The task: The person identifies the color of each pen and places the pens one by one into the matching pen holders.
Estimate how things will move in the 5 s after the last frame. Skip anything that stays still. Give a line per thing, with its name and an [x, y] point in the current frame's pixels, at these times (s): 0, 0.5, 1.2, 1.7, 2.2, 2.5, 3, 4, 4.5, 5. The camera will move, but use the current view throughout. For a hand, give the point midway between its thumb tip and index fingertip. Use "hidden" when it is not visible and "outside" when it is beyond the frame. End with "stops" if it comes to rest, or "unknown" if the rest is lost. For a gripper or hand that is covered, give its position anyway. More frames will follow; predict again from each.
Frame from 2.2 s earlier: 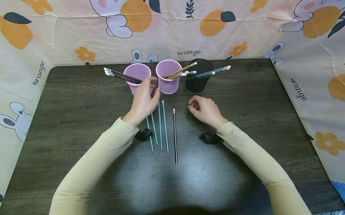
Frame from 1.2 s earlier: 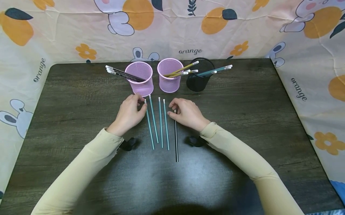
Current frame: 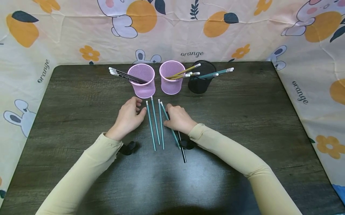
teal pencil: [170, 125] [172, 121] [186, 106] [197, 100] [207, 83] [216, 72] [232, 61] [213, 72] [213, 72] hidden
right hand: [166, 117] [168, 113] [185, 98] [194, 97] [207, 80] [216, 70] [233, 58] [224, 64] [206, 82] [184, 102]

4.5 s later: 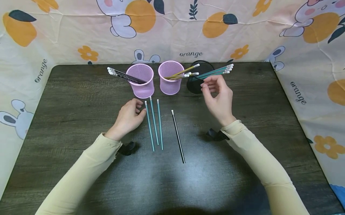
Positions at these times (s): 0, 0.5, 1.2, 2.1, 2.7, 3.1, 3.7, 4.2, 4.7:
teal pencil: [160, 124] [160, 124] [160, 124] [159, 124] [162, 121] [164, 120] [168, 111] [188, 92] [214, 75]
right hand: [205, 82] [183, 103] [168, 116] [157, 115] [159, 114] [160, 109] [168, 101] [190, 86] [218, 69]

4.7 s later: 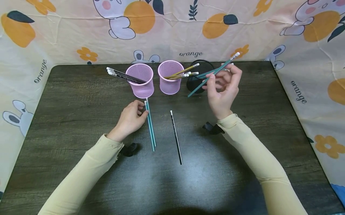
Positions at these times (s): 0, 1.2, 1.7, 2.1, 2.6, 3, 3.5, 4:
right hand: [218, 69] [216, 69] [208, 84] [200, 92] [191, 100] stops

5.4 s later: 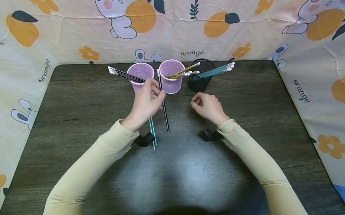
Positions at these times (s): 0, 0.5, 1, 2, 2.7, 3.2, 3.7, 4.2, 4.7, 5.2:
teal pencil: [153, 124] [153, 124] [153, 124] [153, 124] [153, 124] [153, 124] [153, 124] [153, 124] [153, 120] [161, 121]
teal pencil: [151, 126] [151, 126] [151, 126] [151, 126] [151, 126] [151, 126] [151, 126] [151, 126] [152, 124] [162, 124]
black pencil: [163, 101] [144, 75] [124, 59] [135, 78] [130, 76] hidden hidden hidden hidden hidden
left hand: [161, 89] [138, 67] [120, 53] [130, 77] [138, 99] [141, 108] stops
right hand: [192, 102] [190, 104] [190, 104] [189, 106] [176, 109] [165, 112] [156, 115] [150, 118] [151, 114] [157, 115]

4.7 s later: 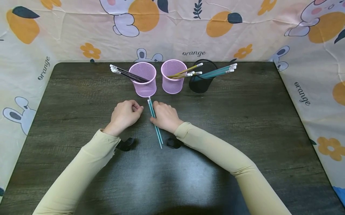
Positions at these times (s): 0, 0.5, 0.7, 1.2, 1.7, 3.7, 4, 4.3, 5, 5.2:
teal pencil: [156, 121] [164, 121] [165, 121] [166, 121] [168, 119] [211, 75] [220, 68] [229, 64] [217, 70] [216, 71]
teal pencil: [155, 124] [163, 125] stops
right hand: [152, 114] [158, 115] [160, 116] [161, 119] [165, 116] [209, 74] [218, 67] [227, 61] [217, 68] [216, 72]

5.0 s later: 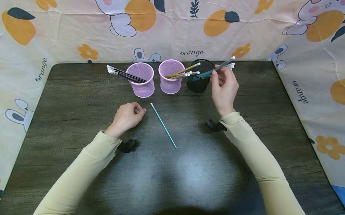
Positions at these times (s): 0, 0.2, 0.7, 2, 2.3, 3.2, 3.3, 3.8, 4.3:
teal pencil: [164, 125] [164, 125] [164, 125] [164, 125] [164, 126] [171, 127] [171, 127] [175, 123] [184, 105]
left hand: [142, 112] [142, 111] [142, 112] [143, 113] [144, 115] stops
right hand: [215, 67] [213, 72] [205, 89] [161, 121] [159, 121] [165, 122] [165, 123] [171, 119] [184, 103]

